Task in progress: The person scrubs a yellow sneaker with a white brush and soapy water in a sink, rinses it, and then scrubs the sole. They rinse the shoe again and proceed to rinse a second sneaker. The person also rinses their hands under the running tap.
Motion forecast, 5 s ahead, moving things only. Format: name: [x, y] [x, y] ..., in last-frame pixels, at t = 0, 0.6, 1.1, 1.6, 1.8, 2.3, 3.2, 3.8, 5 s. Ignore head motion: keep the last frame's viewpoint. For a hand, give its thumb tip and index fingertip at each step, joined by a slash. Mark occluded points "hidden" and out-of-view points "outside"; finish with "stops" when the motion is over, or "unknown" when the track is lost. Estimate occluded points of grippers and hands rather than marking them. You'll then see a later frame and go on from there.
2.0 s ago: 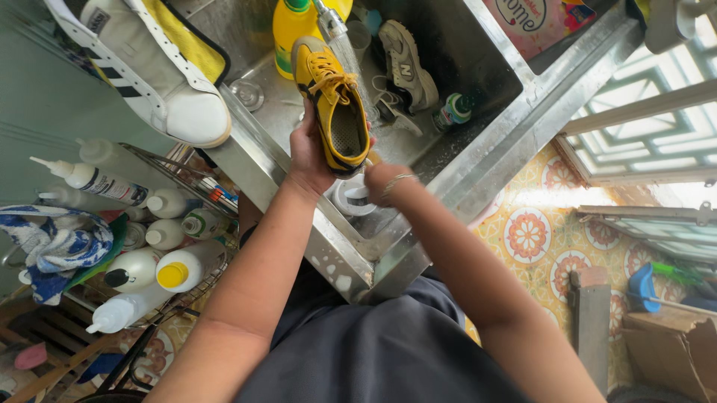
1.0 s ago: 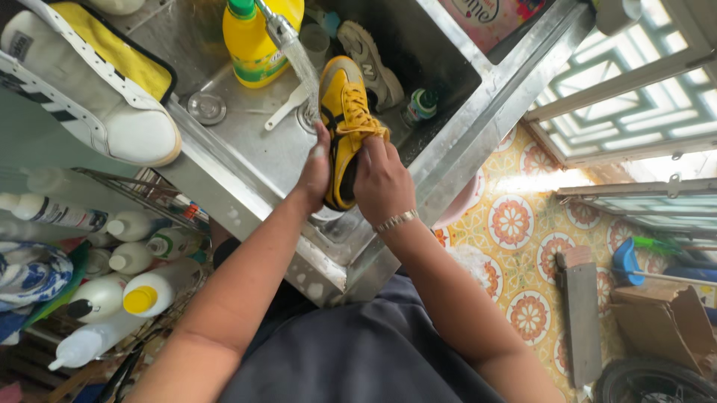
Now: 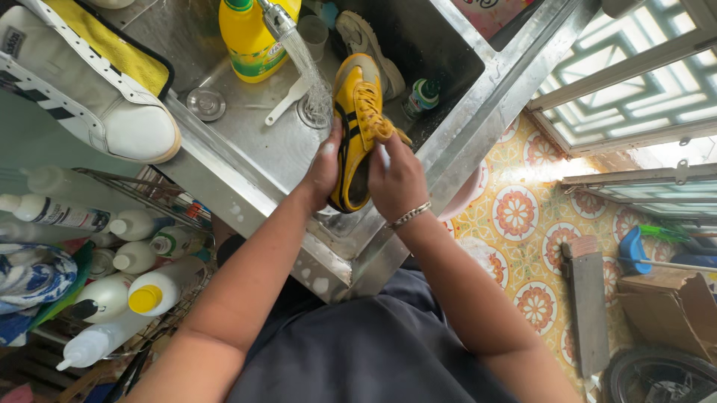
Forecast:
yellow sneaker with black stripes: [357, 129] [364, 130] [344, 117] [367, 136] [374, 136] [344, 117] stops
bluish-white brush with oval head: [382, 156] [393, 161] [374, 197] [400, 195] [405, 180] [380, 207] [377, 212] [378, 208] [381, 199]
left hand: [332, 117]/[366, 119] [333, 122]/[366, 122] [329, 112]/[361, 111] [340, 126]/[372, 126] [339, 126]/[375, 133] [328, 117]/[361, 112] [338, 111]/[375, 109] [334, 108]/[374, 112] [337, 118]/[370, 121]
right hand: [373, 151]/[376, 142] [376, 165]/[380, 152] [371, 196]/[375, 183] [384, 181]/[391, 172] [382, 180]/[384, 167] [378, 205]/[384, 193] [378, 212]/[382, 207] [377, 211]/[382, 201] [382, 204]/[386, 193]

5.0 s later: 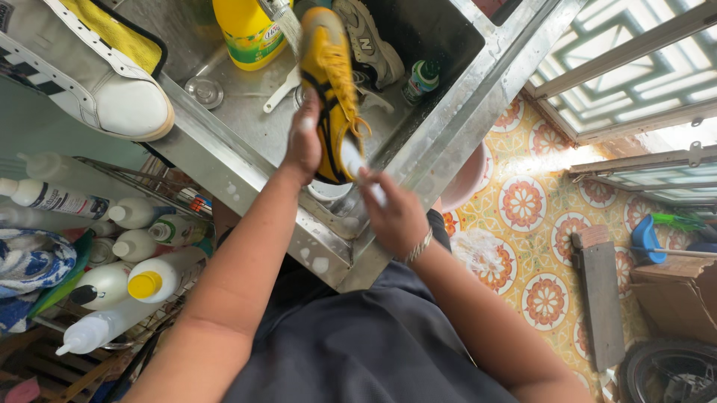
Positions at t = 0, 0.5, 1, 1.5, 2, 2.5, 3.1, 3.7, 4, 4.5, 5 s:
yellow sneaker with black stripes: [330, 95] [364, 119] [335, 95] [347, 100] [339, 88] [311, 67] [251, 113] [225, 132] [223, 127] [228, 121] [239, 154]
bluish-white brush with oval head: [363, 171] [389, 153] [357, 169] [370, 151] [434, 106] [390, 48] [294, 141] stops
white brush with flat rectangular head: [282, 91] [282, 91] [282, 91] [282, 91] [282, 91] [282, 91] [282, 91] [282, 91] [287, 80] [287, 124] [317, 142]
left hand: [318, 93]/[353, 98] [340, 107]/[372, 114] [314, 86]/[354, 93] [317, 85]/[354, 90] [305, 76]/[357, 96] [288, 69]/[321, 61] [281, 165]/[212, 96] [255, 182]/[197, 145] [261, 180]/[201, 143] [261, 180]/[189, 146] [248, 216]/[192, 174]
right hand: [366, 179]/[370, 168] [379, 145]/[385, 135] [356, 167]/[362, 160] [357, 145]/[364, 137] [421, 141]/[417, 134] [370, 74]/[375, 81] [361, 101]/[370, 89] [311, 96]/[310, 89] [271, 120]/[280, 104] [318, 131]/[324, 130] [320, 187]/[319, 187]

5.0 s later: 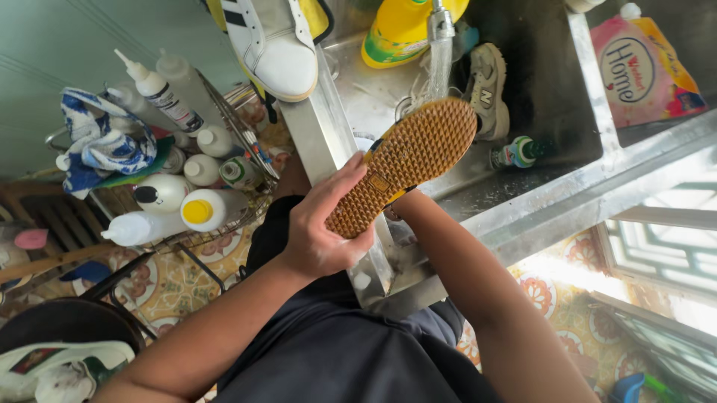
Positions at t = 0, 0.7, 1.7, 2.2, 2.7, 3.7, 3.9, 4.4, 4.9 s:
yellow sneaker with black stripes: [401, 166] [430, 243] [440, 246] [436, 245] [444, 241] [440, 241] [437, 244] [443, 242] [435, 236]
white brush with flat rectangular head: [447, 179] [511, 257] [535, 248] [536, 252] [485, 267] [547, 254] [496, 274] [546, 245] [491, 267]
left hand: [369, 219]/[357, 163] [408, 275]/[415, 237] [406, 283]/[414, 266] [400, 286]/[410, 274] [404, 286]/[413, 270] [405, 279]/[404, 260] [402, 280]/[404, 260] [402, 284]/[407, 275] [407, 273]/[391, 242]
right hand: [390, 204]/[387, 202] [481, 260]/[492, 238] [488, 247]/[484, 241] [486, 238]/[489, 238] [468, 261]/[464, 248] [491, 248]/[493, 241] [460, 266]/[465, 262] [482, 244]/[488, 237] [463, 262]/[461, 247]

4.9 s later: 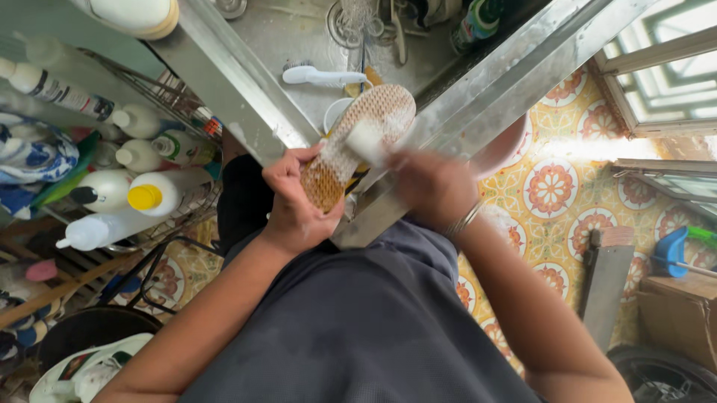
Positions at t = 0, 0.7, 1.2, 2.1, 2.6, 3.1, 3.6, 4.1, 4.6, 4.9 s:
white brush with flat rectangular head: [375, 148] [366, 154] [364, 142] [376, 147] [365, 174] [323, 203] [318, 190] [352, 145] [416, 113] [428, 100]
left hand: [345, 195]/[305, 165] [347, 192]/[297, 163] [339, 189]/[296, 147] [339, 189]/[301, 136] [346, 190]/[310, 132] [345, 187]/[305, 115] [338, 188]/[278, 102] [337, 191]/[284, 105] [336, 197]/[319, 125] [331, 204]/[331, 175]
right hand: [397, 165]/[388, 149] [377, 185]/[366, 170] [376, 169]/[361, 151] [380, 180]/[368, 154] [382, 192]/[380, 175] [368, 208]/[353, 198] [359, 198]/[340, 180] [375, 182]/[366, 173] [418, 133]/[417, 128] [429, 116]/[428, 115]

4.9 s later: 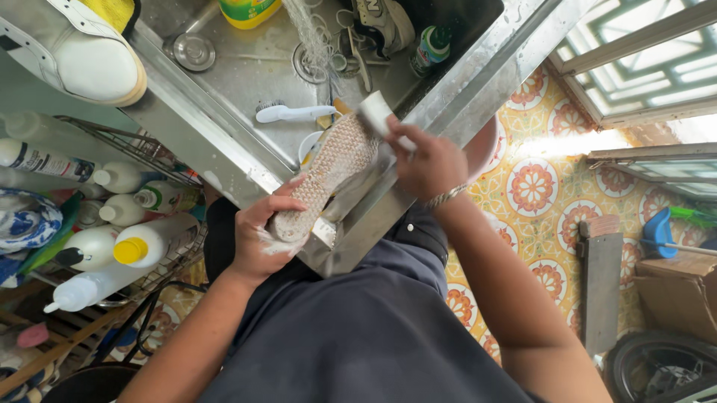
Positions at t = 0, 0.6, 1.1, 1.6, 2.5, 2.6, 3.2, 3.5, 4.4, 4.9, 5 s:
yellow sneaker with black stripes: [325, 175] [324, 187] [299, 204] [306, 195] [299, 205] [303, 205] [302, 199] [295, 128] [300, 50] [309, 29] [316, 20]
white brush with flat rectangular head: [387, 123] [386, 134] [344, 161] [318, 199] [333, 193] [366, 160] [370, 117] [364, 42] hidden hidden hidden
left hand: [306, 234]/[301, 208] [307, 245]/[297, 229] [288, 263]/[268, 247] [289, 262]/[271, 247] [288, 265]/[272, 250] [289, 267]/[271, 252] [290, 255]/[273, 239] [306, 178]/[277, 161] [278, 76]/[287, 66] [288, 57]/[288, 51] [291, 49]/[293, 42]
right hand: [390, 137]/[389, 136] [390, 151]/[388, 136] [355, 183]/[352, 176] [345, 225]/[332, 206] [357, 217]/[342, 193] [374, 178]/[371, 161] [384, 142]/[373, 124] [369, 67]/[370, 46] [316, 18]/[308, 10] outside outside

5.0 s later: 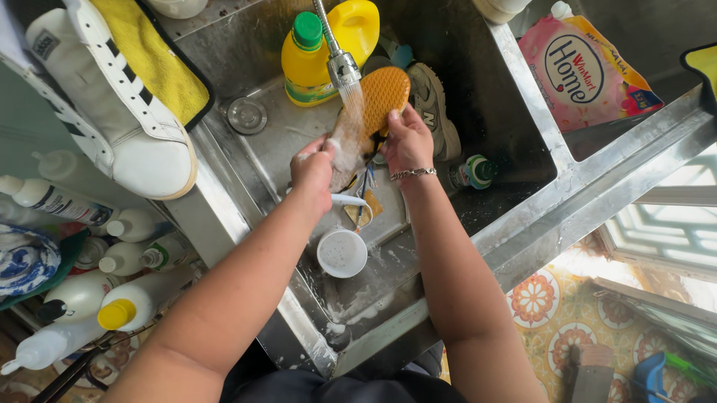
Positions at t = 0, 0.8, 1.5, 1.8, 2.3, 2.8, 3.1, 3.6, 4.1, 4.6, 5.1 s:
yellow sneaker with black stripes: [365, 123] [398, 92] [428, 96] [399, 94] [341, 115] [351, 143] [361, 154] [359, 154] [364, 148] [355, 151] [367, 127]
white brush with flat rectangular head: hidden hidden hidden hidden hidden [362, 160] [384, 153] [368, 175] [351, 185] [429, 141] [392, 171]
left hand: [334, 143]/[337, 132] [341, 110]/[349, 106] [370, 99]/[395, 109] [379, 152]/[380, 106] [323, 159]/[322, 122] [324, 127]/[324, 127] [338, 139]/[348, 142] [333, 144]/[346, 145] [335, 145]/[347, 146] [322, 137]/[338, 136] [332, 124]/[350, 122]
right hand: [391, 109]/[387, 95] [433, 88]/[437, 69] [477, 90]/[463, 77] [428, 96]/[420, 103] [393, 158]/[408, 144] [360, 175]/[363, 152] [367, 173]/[372, 155] [359, 177]/[366, 166] [351, 187]/[355, 175] [416, 141]/[425, 137] [404, 104]/[387, 111]

